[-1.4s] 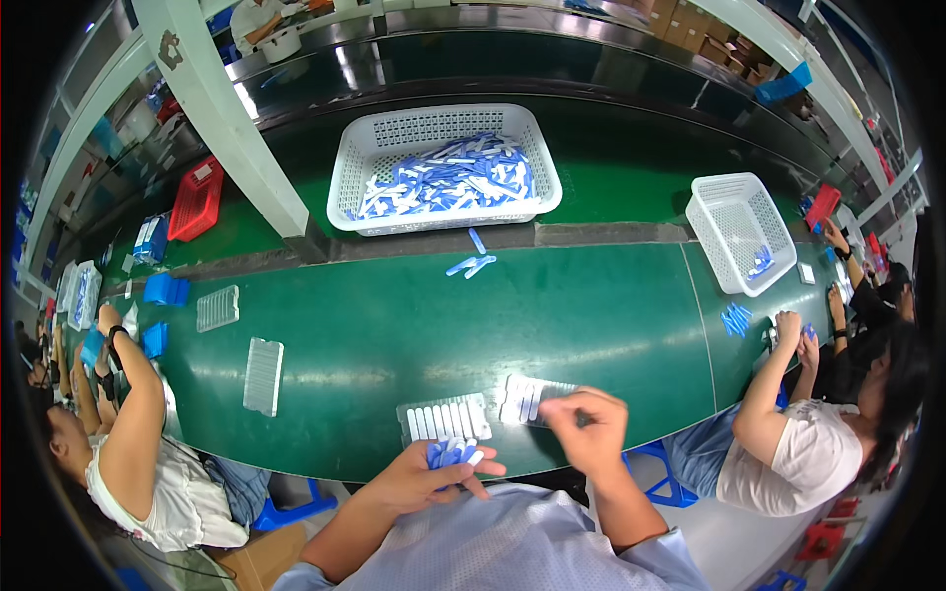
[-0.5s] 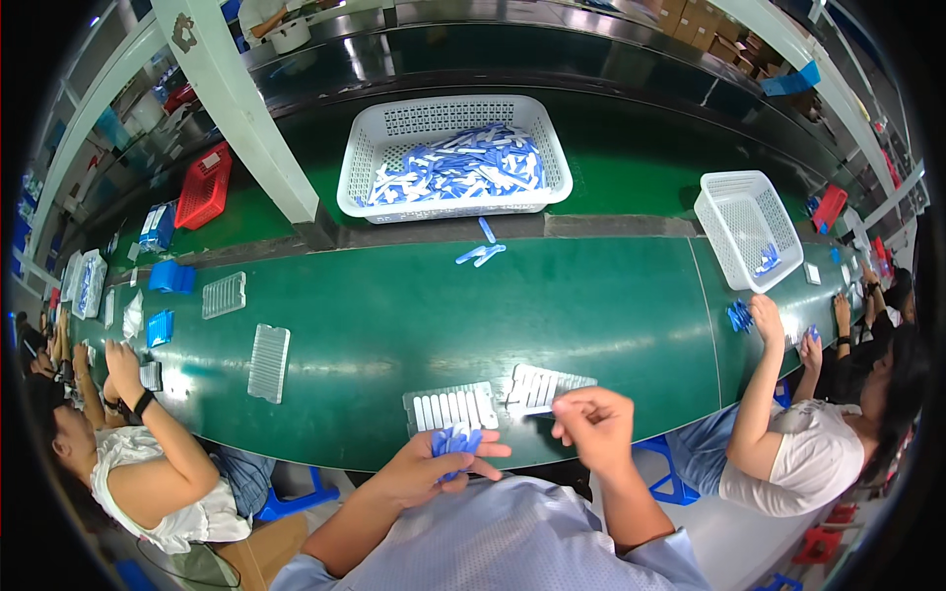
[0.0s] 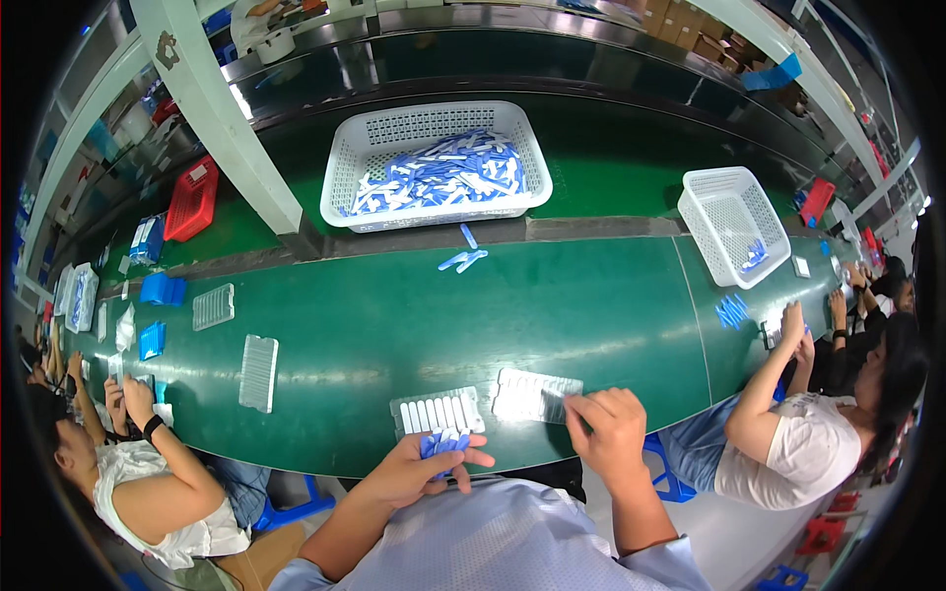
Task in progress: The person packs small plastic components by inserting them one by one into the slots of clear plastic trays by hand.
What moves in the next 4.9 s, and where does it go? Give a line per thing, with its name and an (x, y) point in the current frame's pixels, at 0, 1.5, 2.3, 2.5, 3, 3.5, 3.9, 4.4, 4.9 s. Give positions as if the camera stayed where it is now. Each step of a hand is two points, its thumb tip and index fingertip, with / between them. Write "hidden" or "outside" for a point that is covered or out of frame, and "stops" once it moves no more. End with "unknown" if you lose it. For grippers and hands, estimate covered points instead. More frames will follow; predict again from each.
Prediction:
bunch of blue and white plastic components: (443, 445) (482, 465) (531, 432) (525, 428) (506, 415) (461, 410) (429, 435) (393, 440) (363, 445)
clear slotted plastic tray: (438, 414) (438, 414) (438, 414) (438, 414) (438, 414) (438, 414) (438, 414) (438, 414) (412, 414)
clear slotted plastic tray: (537, 397) (537, 397) (537, 396) (537, 397) (538, 398) (511, 380) (487, 370) stops
small blue and white plastic component: hidden hidden hidden hidden hidden hidden (446, 427) (518, 354) (541, 340)
left hand: (461, 457)/(480, 440) (495, 479)/(515, 470) (521, 444)/(538, 409) (517, 440)/(534, 403) (509, 422)/(524, 389) (482, 416)/(502, 404) (448, 439)/(465, 417) (420, 453)/(416, 445) (406, 452)/(377, 419)
right hand: (575, 407)/(573, 403) (573, 397)/(576, 396) (555, 398)/(562, 355) (558, 403)/(561, 369) (547, 428)/(548, 397) (524, 412)/(528, 364) (472, 422)/(467, 395) (544, 342)/(534, 345) (566, 332)/(555, 335)

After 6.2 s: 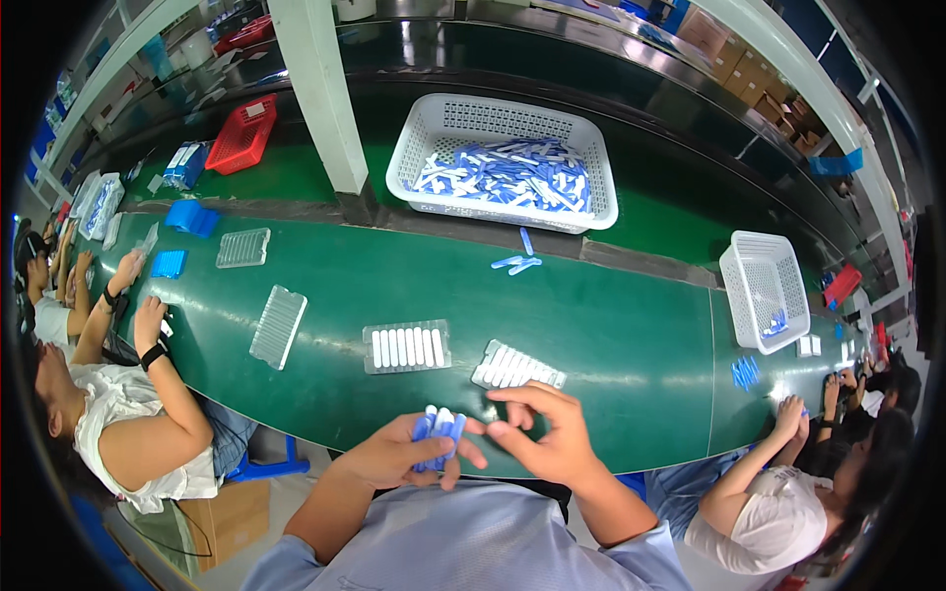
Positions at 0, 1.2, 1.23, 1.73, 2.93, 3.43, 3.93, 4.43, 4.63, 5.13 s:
bunch of blue and white plastic components: (438, 431) (264, 331) (268, 327) (342, 304) (282, 392) (415, 380) (418, 373) (414, 387) (423, 387) (422, 404)
clear slotted plastic tray: (406, 347) (406, 347) (406, 347) (406, 347) (406, 347) (404, 345) (401, 345) (400, 352) (399, 353) (389, 358)
clear slotted plastic tray: (519, 372) (519, 372) (519, 372) (519, 372) (508, 358) (490, 345) (489, 345) (489, 344) (489, 346) (480, 367)
clear slotted plastic tray: (278, 327) (281, 301) (283, 296) (360, 270) stops
small blue and white plastic component: (458, 428) (579, 361) (579, 361) (549, 390) hidden hidden hidden hidden hidden hidden
left hand: (452, 441)/(478, 431) (286, 335)/(271, 311) (288, 330)/(274, 308) (364, 309)/(367, 285) (309, 381)/(300, 363) (427, 382)/(423, 356) (437, 379)/(429, 353) (434, 392)/(426, 367) (433, 392)/(428, 371) (422, 404)/(431, 388)
right hand: (498, 427)/(496, 399) (605, 361)/(598, 372) (606, 361)/(598, 372) (558, 396)/(566, 396) (534, 388)/(540, 329) (517, 371)/(522, 322) (516, 371)/(524, 320) (516, 371)/(523, 321) (518, 371)/(523, 322) (514, 392)/(517, 340)

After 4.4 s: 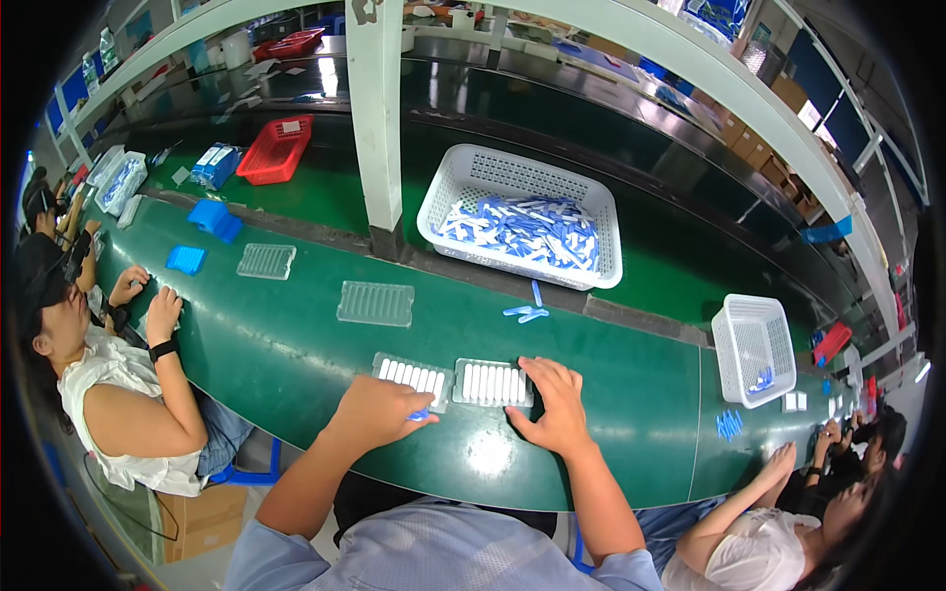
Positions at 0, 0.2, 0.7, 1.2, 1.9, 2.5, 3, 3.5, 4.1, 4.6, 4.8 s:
bunch of blue and white plastic components: (418, 415) (426, 417) (424, 432) (321, 444) (321, 431) hidden hidden hidden (275, 244) (401, 330) (463, 386)
clear slotted plastic tray: (411, 381) (411, 381) (402, 386) (262, 335) (221, 326) hidden hidden hidden hidden hidden hidden
clear slotted plastic tray: (494, 383) (493, 384) (484, 403) (332, 351) (274, 323) stops
clear slotted plastic tray: (375, 303) (375, 303) (375, 303) (375, 303) (439, 348) (495, 401) (498, 409) (503, 380) (507, 390) (518, 387) (520, 389)
clear slotted plastic tray: (266, 262) (266, 262) (266, 262) (266, 262) (266, 262) (266, 262) (266, 262) (266, 262) (274, 262) (408, 342) (470, 388)
left hand: (437, 422)/(431, 398) (435, 422)/(433, 402) (423, 432)/(434, 418) (346, 430)/(341, 424) (348, 417)/(345, 411) outside (655, 551)/(652, 531) (522, 394)/(518, 380) (272, 287)/(282, 246) (406, 366)/(416, 320) (472, 413)/(475, 367)
right hand: (514, 409)/(526, 364) (516, 410)/(526, 365) (511, 428)/(519, 381) (352, 377)/(354, 328) (447, 365)/(443, 342) (528, 408)/(505, 374) (521, 417)/(498, 386) (512, 423)/(537, 377) (510, 418)/(531, 373) (523, 415)/(541, 372) (531, 415)/(545, 371)

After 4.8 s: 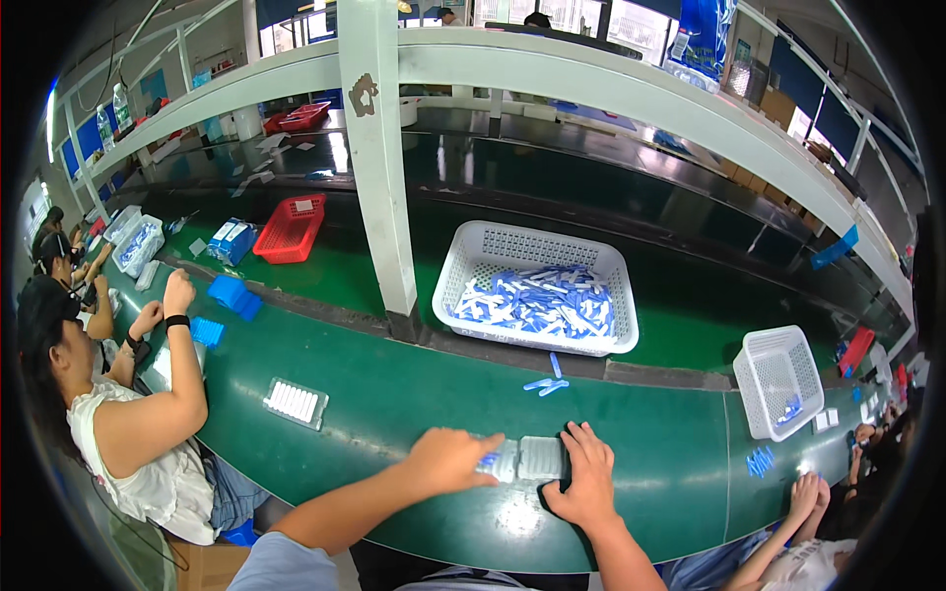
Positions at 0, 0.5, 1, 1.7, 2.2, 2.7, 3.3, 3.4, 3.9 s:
bunch of blue and white plastic components: (486, 460) (414, 418) (414, 417) (425, 416) (433, 445) (422, 432) (416, 420) (412, 416) (420, 421)
clear slotted plastic tray: (544, 458) (563, 452) stops
small blue and white plastic component: hidden hidden hidden hidden (453, 439) (489, 437) (468, 436) (474, 438) (456, 461)
left hand: (496, 484)/(498, 440) (434, 423)/(447, 420) (427, 417)/(446, 412) (438, 414)/(462, 407) (445, 451)/(472, 445) (440, 438)/(463, 430) (428, 418)/(444, 411) (427, 416)/(441, 410) (430, 424)/(447, 417)
right hand: (556, 482)/(567, 439) (531, 494)/(532, 454) (505, 520)/(497, 487) outside (461, 446)/(462, 427) (497, 429)/(494, 421) (491, 446)/(490, 439) (488, 454)/(486, 450) (460, 474)/(465, 448)

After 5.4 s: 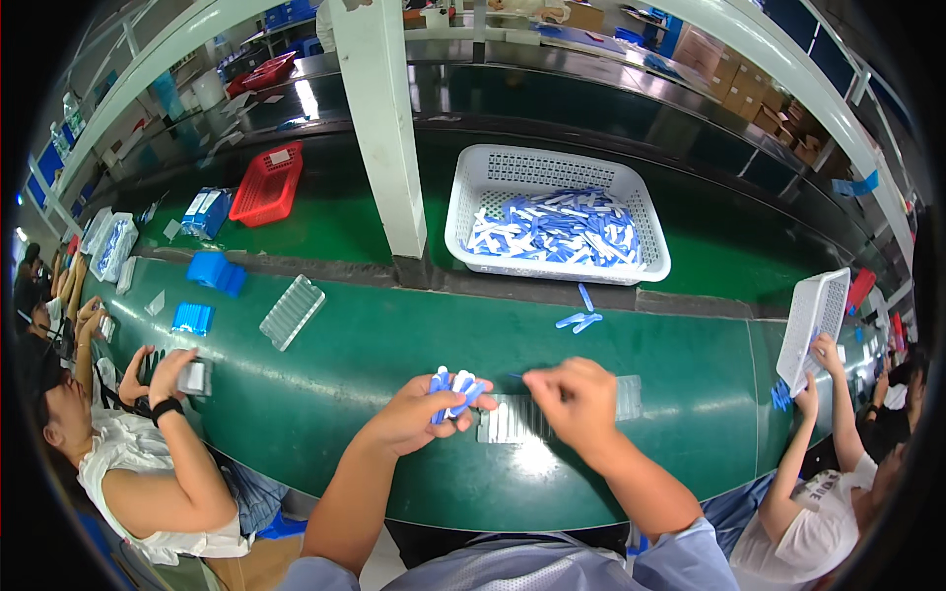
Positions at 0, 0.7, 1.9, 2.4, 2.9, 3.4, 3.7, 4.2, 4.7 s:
bunch of blue and white plastic components: (455, 392) (489, 416) (474, 396) (470, 394) (479, 403) (471, 399) (482, 413) (473, 404) (486, 413)
left hand: (464, 399)/(486, 388) (497, 422)/(515, 419) (485, 400)/(500, 392) (482, 398)/(498, 390) (490, 413)/(506, 405) (486, 407)/(504, 396) (496, 422)/(513, 416) (490, 410)/(508, 401) (499, 420)/(520, 411)
right hand: (525, 389)/(535, 390) (524, 411)/(528, 406) (560, 397)/(562, 402) (538, 412)/(537, 397) (521, 389)/(524, 383) (540, 412)/(538, 388) (520, 411)/(522, 399) (551, 412)/(552, 399) (515, 420)/(519, 408)

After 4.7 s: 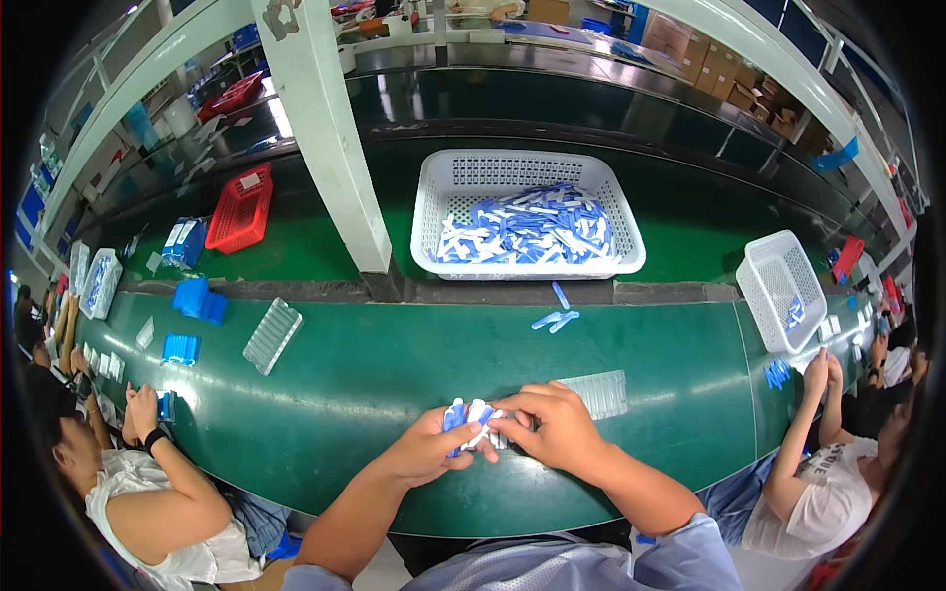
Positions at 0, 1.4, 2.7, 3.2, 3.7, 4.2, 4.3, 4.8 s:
bunch of blue and white plastic components: (467, 421) (461, 414) (501, 473) (488, 471) (516, 476) (505, 489) (499, 480) (494, 474)
small blue and white plastic component: hidden hidden (554, 437) (580, 398) stops
small blue and white plastic component: hidden hidden hidden hidden (533, 470) (538, 491) (541, 474) (533, 470)
left hand: (480, 426)/(502, 416) (475, 418)/(489, 413) (519, 480)/(537, 469) (505, 484)/(520, 465) (536, 488)/(546, 462) (532, 493)/(553, 485) (531, 489)/(547, 486) (522, 479)/(527, 474)
right hand: (495, 426)/(499, 413) (546, 453)/(547, 427) (562, 435)/(559, 429) (588, 430)/(585, 409) (540, 479)/(534, 461) (553, 493)/(552, 479) (550, 480)/(550, 466) (539, 476)/(529, 461)

